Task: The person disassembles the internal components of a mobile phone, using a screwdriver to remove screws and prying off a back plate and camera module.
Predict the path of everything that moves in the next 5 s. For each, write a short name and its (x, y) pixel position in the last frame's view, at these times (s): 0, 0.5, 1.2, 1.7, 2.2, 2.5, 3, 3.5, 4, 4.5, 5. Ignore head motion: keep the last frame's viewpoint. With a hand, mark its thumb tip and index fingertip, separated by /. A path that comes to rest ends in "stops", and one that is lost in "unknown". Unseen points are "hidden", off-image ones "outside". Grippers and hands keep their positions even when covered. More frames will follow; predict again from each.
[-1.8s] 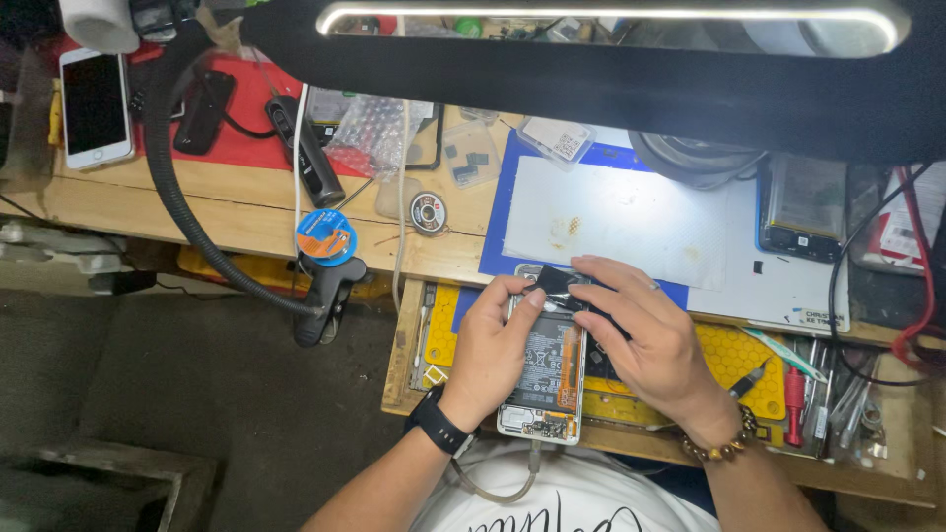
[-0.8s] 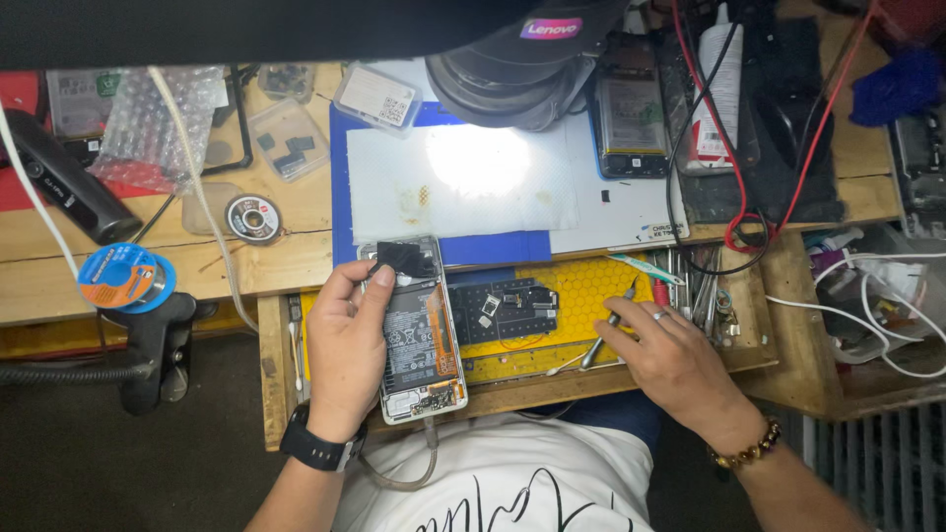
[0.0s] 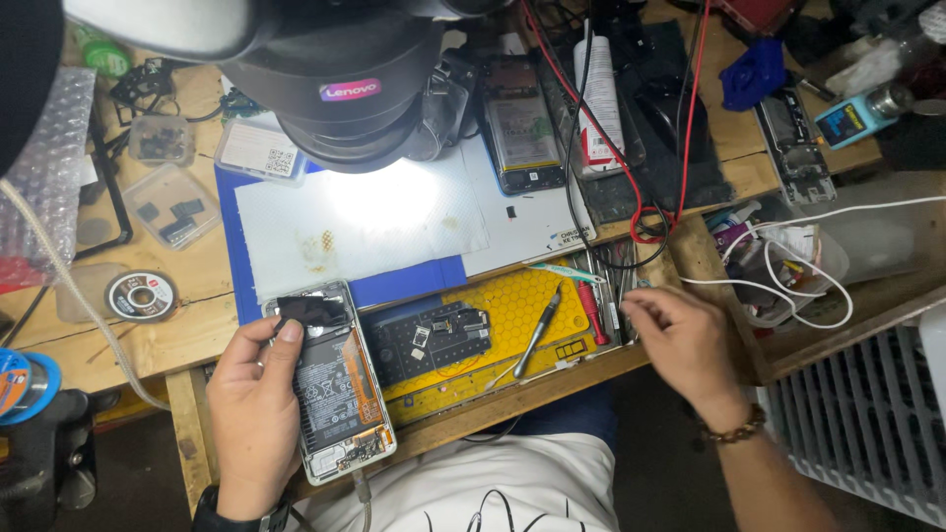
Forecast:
silver screwdriver with red cap: hidden (592, 283) (611, 311) (594, 326) (423, 333) (427, 332) (416, 345) (403, 371) (409, 366) (402, 360) (401, 354)
right hand: (629, 307)/(632, 295) (578, 295)/(594, 277) (612, 313)/(622, 300) (571, 333)/(565, 315) (376, 352)/(379, 332) (379, 351)/(385, 331) (363, 359)/(365, 341) (342, 384)/(341, 368) (345, 380)/(344, 361) (345, 376)/(346, 360) (343, 371)/(345, 354)

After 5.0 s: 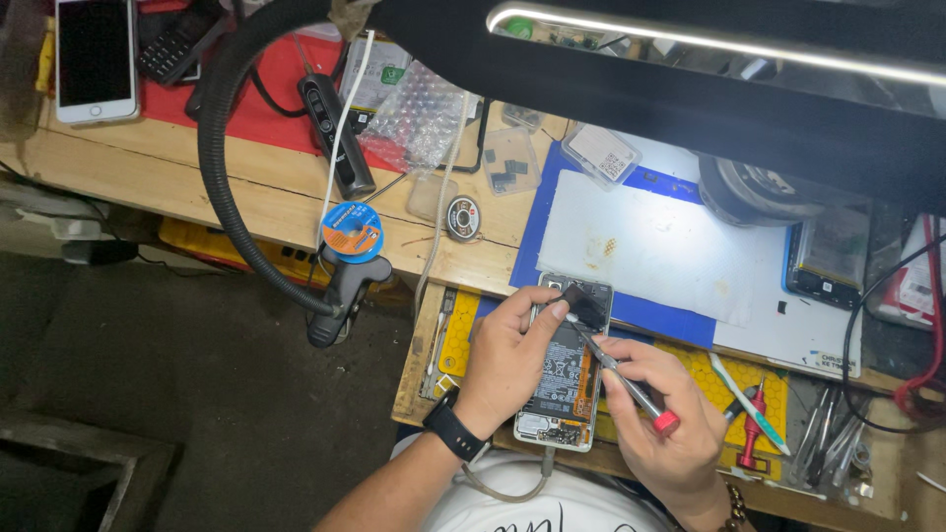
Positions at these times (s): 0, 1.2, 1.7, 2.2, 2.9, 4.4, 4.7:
black motherboard cover plate: (582, 301) (570, 288) (565, 291) (569, 292) (564, 292) (576, 301) (575, 301)
silver screwdriver with red cap: (628, 384) (705, 449) stops
metal tweezers: hidden hidden hidden hidden (864, 503) (583, 345) (586, 346)
right hand: (609, 372)/(629, 362) (914, 473)/(916, 464) (860, 459)/(872, 465) (841, 442)/(857, 454) (882, 481)/(879, 456) (600, 368)/(602, 363) (601, 368)/(600, 362)

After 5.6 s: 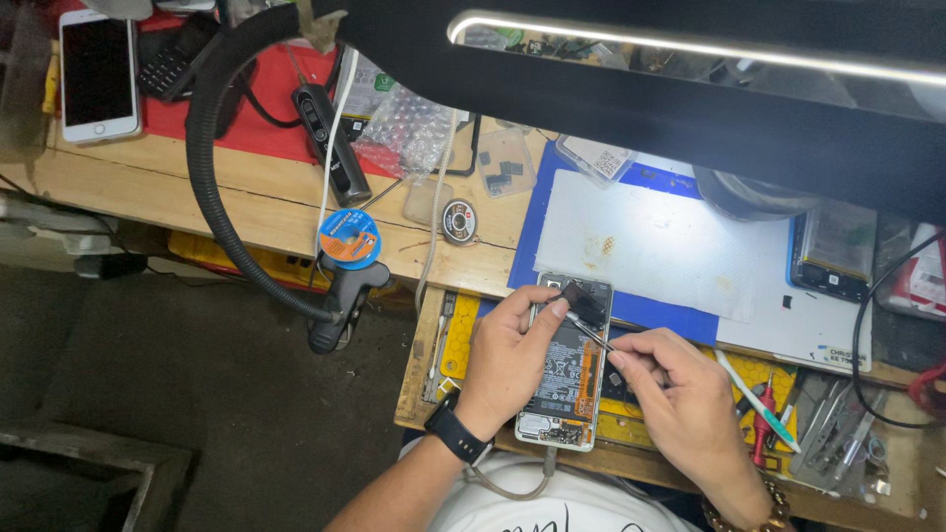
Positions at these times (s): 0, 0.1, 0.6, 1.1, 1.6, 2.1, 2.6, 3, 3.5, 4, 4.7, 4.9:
black motherboard cover plate: (581, 301) (581, 301) (580, 302) (576, 305) (576, 305) (576, 305) (574, 306) (562, 299) (565, 304) (579, 304) stops
silver screwdriver with red cap: (718, 447) (718, 447) (718, 447) (718, 447) (718, 447) (718, 447) (718, 447) (718, 447) (718, 447) (726, 427) (640, 368) (640, 369)
metal tweezers: (596, 337) (596, 337) (602, 338) (604, 342) (602, 340) (606, 341) (626, 357) (685, 363) hidden hidden (808, 450) (808, 450)
left hand: (561, 308)/(558, 300) (561, 308)/(558, 300) (563, 311)/(562, 301) (556, 333)/(565, 302) (562, 322)/(564, 303) (556, 326)/(564, 303) (557, 325)/(564, 304) (550, 309)/(555, 293) (560, 314)/(562, 300) (567, 315)/(568, 301) (556, 313)/(562, 297) (554, 314)/(562, 299)
right hand: (618, 359)/(618, 346) (618, 357)/(618, 345) (618, 354)/(615, 344) (617, 355)/(610, 346) (618, 353)/(618, 344) (619, 352)/(619, 343) (617, 355)/(623, 342) (693, 372)/(693, 355) (783, 443)/(789, 427) (736, 449)/(748, 427) (621, 359)/(635, 350) (618, 360)/(634, 348)

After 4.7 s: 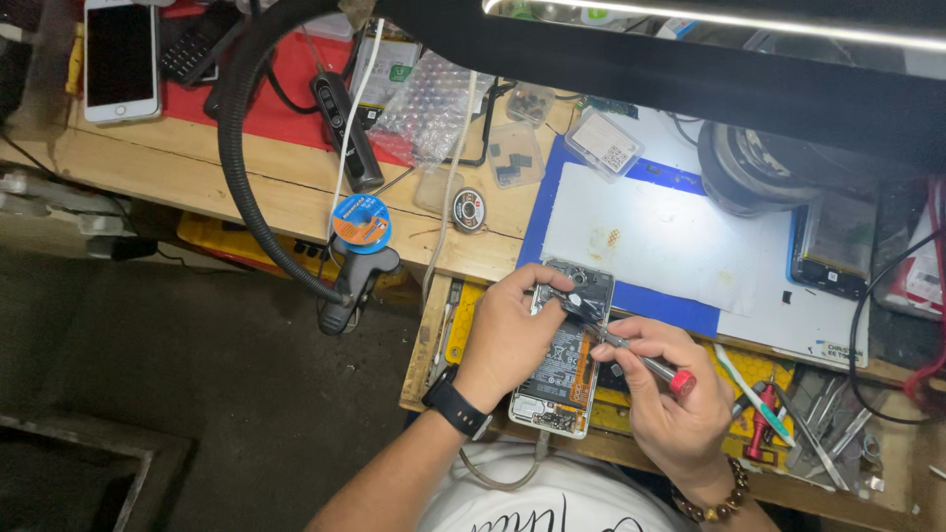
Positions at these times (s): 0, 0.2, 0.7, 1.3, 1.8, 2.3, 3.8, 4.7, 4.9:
silver screwdriver with red cap: (643, 359) (645, 361) (636, 360) hidden hidden hidden hidden (728, 362) (726, 436)
left hand: (560, 303)/(566, 287) (558, 305)/(566, 290) (557, 302)/(565, 287) (561, 298)/(568, 287) (560, 298)/(567, 286) (562, 296)/(568, 287) (563, 318)/(570, 261) (550, 324)/(564, 264) (549, 323)/(563, 262)
right hand: (624, 349)/(639, 340) (621, 350)/(638, 338) (612, 349)/(631, 337) (593, 318)/(605, 293) (588, 303)/(620, 289) (585, 304)/(579, 283) (610, 325)/(600, 298) (716, 373)/(719, 356) (719, 447)/(724, 434)

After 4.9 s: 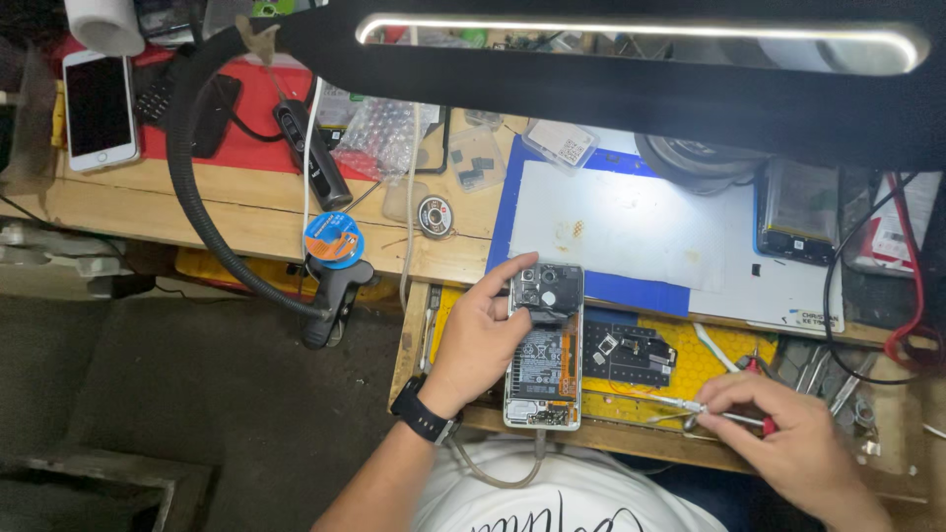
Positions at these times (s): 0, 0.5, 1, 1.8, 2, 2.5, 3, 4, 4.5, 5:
opened smartphone: (544, 347) (543, 351) (544, 349) (545, 334) (545, 328) (546, 326) (545, 323) (546, 326) (545, 327) (561, 337)
black motherboard cover plate: (547, 291) (548, 296) (548, 291) (625, 249) (634, 252) (640, 249) (636, 246) (641, 246) (640, 235) (635, 237)
silver screwdriver with red cap: (709, 412) hidden hidden (673, 388) stops
left hand: (525, 318)/(534, 258) (525, 323)/(534, 259) (535, 320)/(529, 252) (538, 307)/(520, 238) (535, 302)/(520, 240) (537, 300)/(524, 240) (539, 300)/(524, 240) (548, 305)/(519, 240) (545, 305)/(518, 245) (566, 320)/(543, 252)
right hand: (707, 424)/(711, 411) (627, 375)/(637, 351) (579, 319)/(579, 300) (650, 274)/(653, 258) (659, 277)/(657, 269) (664, 269)/(657, 264) (657, 268)/(652, 262) (664, 269)/(661, 263) (678, 255)/(693, 235) (592, 269)/(592, 252)

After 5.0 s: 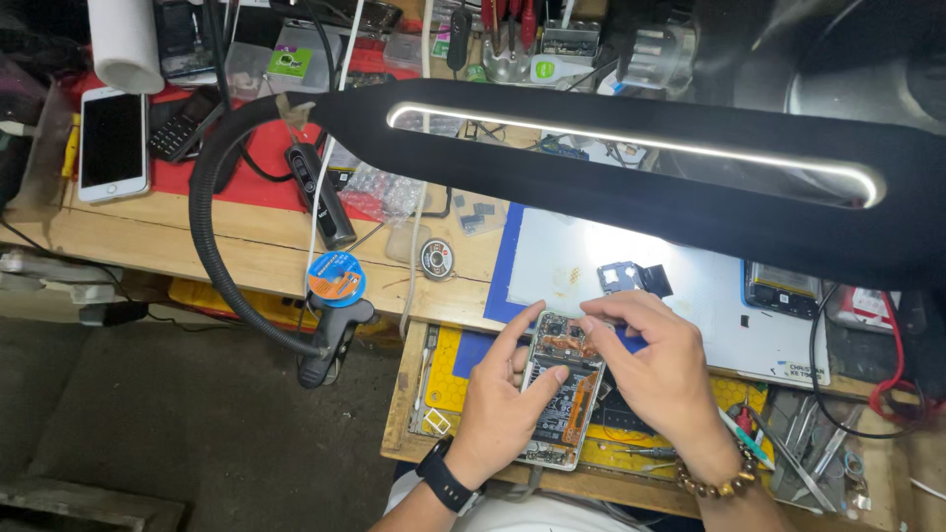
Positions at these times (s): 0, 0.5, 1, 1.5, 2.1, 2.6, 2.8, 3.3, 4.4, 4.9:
opened smartphone: (559, 390) (560, 391) (556, 389) (541, 376) (545, 365) (548, 361) (550, 363) (553, 373) (545, 394) (540, 390)
left hand: (564, 373)/(543, 304) (566, 376)/(546, 306) (556, 368)/(534, 303) (538, 352)/(508, 290) (539, 366)/(514, 305) (538, 371)/(519, 310) (541, 374)/(519, 310) (581, 420)/(519, 320) (529, 388)/(573, 386) (519, 373)/(573, 368)
right hand: (591, 324)/(590, 307) (588, 320)/(587, 314) (608, 351)/(634, 317) (594, 415)/(598, 391) (570, 423)/(562, 399) (566, 417)/(557, 401) (563, 421)/(557, 404) (592, 432)/(572, 388) (615, 330)/(580, 344) (608, 310)/(571, 335)

